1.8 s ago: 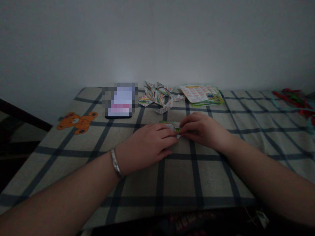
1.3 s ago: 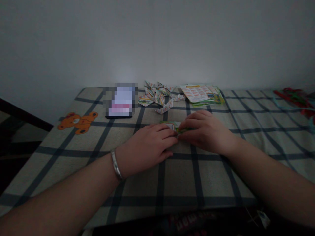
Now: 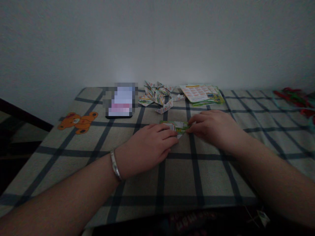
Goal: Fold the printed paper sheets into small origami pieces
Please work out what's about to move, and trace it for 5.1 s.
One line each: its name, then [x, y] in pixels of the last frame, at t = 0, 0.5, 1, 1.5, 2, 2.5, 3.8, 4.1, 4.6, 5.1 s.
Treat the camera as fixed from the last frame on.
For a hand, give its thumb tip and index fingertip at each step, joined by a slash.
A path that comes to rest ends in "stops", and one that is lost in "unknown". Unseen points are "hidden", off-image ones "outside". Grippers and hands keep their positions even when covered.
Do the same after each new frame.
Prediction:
small folded green and white printed paper: [176, 128] [176, 128] [174, 129] [174, 128] [175, 128] [173, 131] [169, 141] stops
left hand: [170, 148]/[179, 142] [170, 147]/[179, 143] [170, 150]/[173, 146] [167, 143]/[171, 138] [167, 143]/[174, 138] [166, 140]/[171, 135] [162, 133]/[164, 134] [162, 134]/[164, 134] [163, 134]/[165, 135] [165, 134]/[168, 136]
right hand: [193, 131]/[188, 132] [196, 128]/[193, 131] [189, 132]/[189, 128] [185, 131]/[180, 122] [185, 131]/[180, 124] [183, 139]/[179, 140] [179, 142]/[175, 137] [180, 144]/[176, 139] [179, 144]/[175, 143] [177, 142]/[174, 140]

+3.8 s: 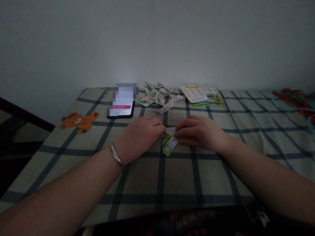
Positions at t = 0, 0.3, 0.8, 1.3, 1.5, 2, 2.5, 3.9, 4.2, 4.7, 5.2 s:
small folded green and white printed paper: [169, 141] [169, 141] [169, 141] [169, 141] [169, 139] [172, 138] [172, 137] [171, 135] [172, 135] [174, 131] [173, 130]
left hand: [162, 133]/[164, 134] [162, 134]/[164, 134] [163, 134]/[165, 135] [165, 134]/[168, 136] [166, 133]/[168, 136] [170, 139]/[171, 136] [169, 141]/[171, 136] [167, 135]/[168, 134] [167, 139]/[170, 137] [163, 140]/[174, 135] [163, 140]/[174, 135]
right hand: [179, 141]/[175, 137] [179, 143]/[176, 139] [178, 144]/[174, 143] [177, 142]/[174, 139] [177, 142]/[176, 142] [177, 139]/[176, 139] [177, 139]/[176, 139] [176, 133]/[177, 134] [177, 131]/[177, 133] [177, 128]/[177, 129] [179, 135]/[176, 135]

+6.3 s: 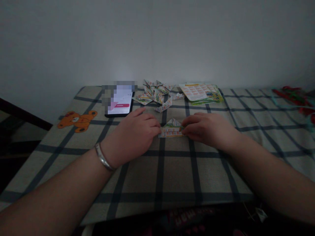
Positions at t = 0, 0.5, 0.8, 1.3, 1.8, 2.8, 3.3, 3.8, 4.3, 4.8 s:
small folded green and white printed paper: [172, 128] [173, 128] [174, 128] [173, 129] [172, 132] [167, 137] [168, 132] [175, 127] stops
left hand: [154, 133]/[158, 134] [154, 133]/[158, 134] [154, 134]/[157, 135] [157, 134]/[157, 135] [163, 134]/[165, 130] [165, 132]/[169, 116] [166, 127]/[171, 118] [168, 129]/[169, 130] stops
right hand: [189, 134]/[184, 135] [192, 133]/[188, 134] [195, 133]/[193, 135] [186, 128]/[189, 128] [181, 134]/[177, 126] [178, 136]/[175, 132] [180, 131]/[176, 125] [182, 127]/[181, 128] [179, 131]/[182, 131] [181, 131]/[179, 131]

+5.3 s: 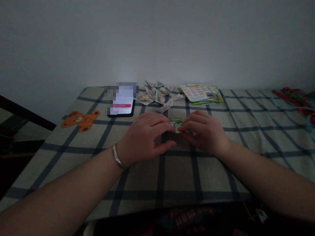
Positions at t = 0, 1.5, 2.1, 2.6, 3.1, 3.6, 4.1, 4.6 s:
left hand: [174, 142]/[173, 132] [162, 134]/[170, 136] [168, 139]/[169, 134] [168, 137]/[169, 134] [169, 133]/[169, 133] [167, 132]/[170, 129] [168, 133]/[171, 130] [166, 135]/[172, 134]
right hand: [180, 133]/[180, 132] [179, 134]/[179, 134] [178, 138]/[179, 137] [185, 133]/[186, 135] [178, 131]/[178, 132] [177, 129]/[179, 130] stops

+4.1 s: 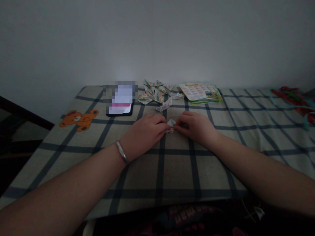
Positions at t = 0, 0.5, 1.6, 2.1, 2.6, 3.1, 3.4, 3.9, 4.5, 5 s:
left hand: [167, 131]/[170, 129] [165, 133]/[172, 133] [162, 135]/[169, 134] [158, 133]/[161, 135] [156, 133]/[159, 135] [157, 133]/[159, 135] [156, 132]/[157, 136] [158, 131]/[158, 132] [165, 132]/[167, 117] [164, 131]/[170, 123]
right hand: [175, 128]/[177, 127] [175, 127]/[177, 128] [181, 132]/[176, 133] [187, 132]/[181, 133] [191, 132]/[185, 132] [194, 131]/[191, 134] [196, 131]/[194, 134] [188, 130]/[186, 125] [181, 131]/[181, 131] [183, 129]/[183, 127]

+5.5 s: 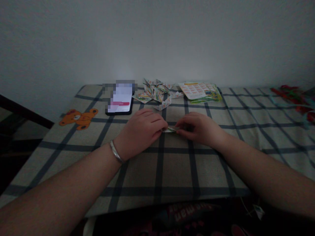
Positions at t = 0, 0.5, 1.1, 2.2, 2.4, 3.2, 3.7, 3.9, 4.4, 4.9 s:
left hand: [162, 128]/[165, 129] [164, 132]/[164, 131] [162, 135]/[164, 134] [165, 130]/[171, 126] [164, 131]/[170, 122] [167, 130]/[166, 130] [169, 130]/[168, 131] [170, 131]/[171, 131] [170, 130]/[170, 131] [169, 129]/[169, 132]

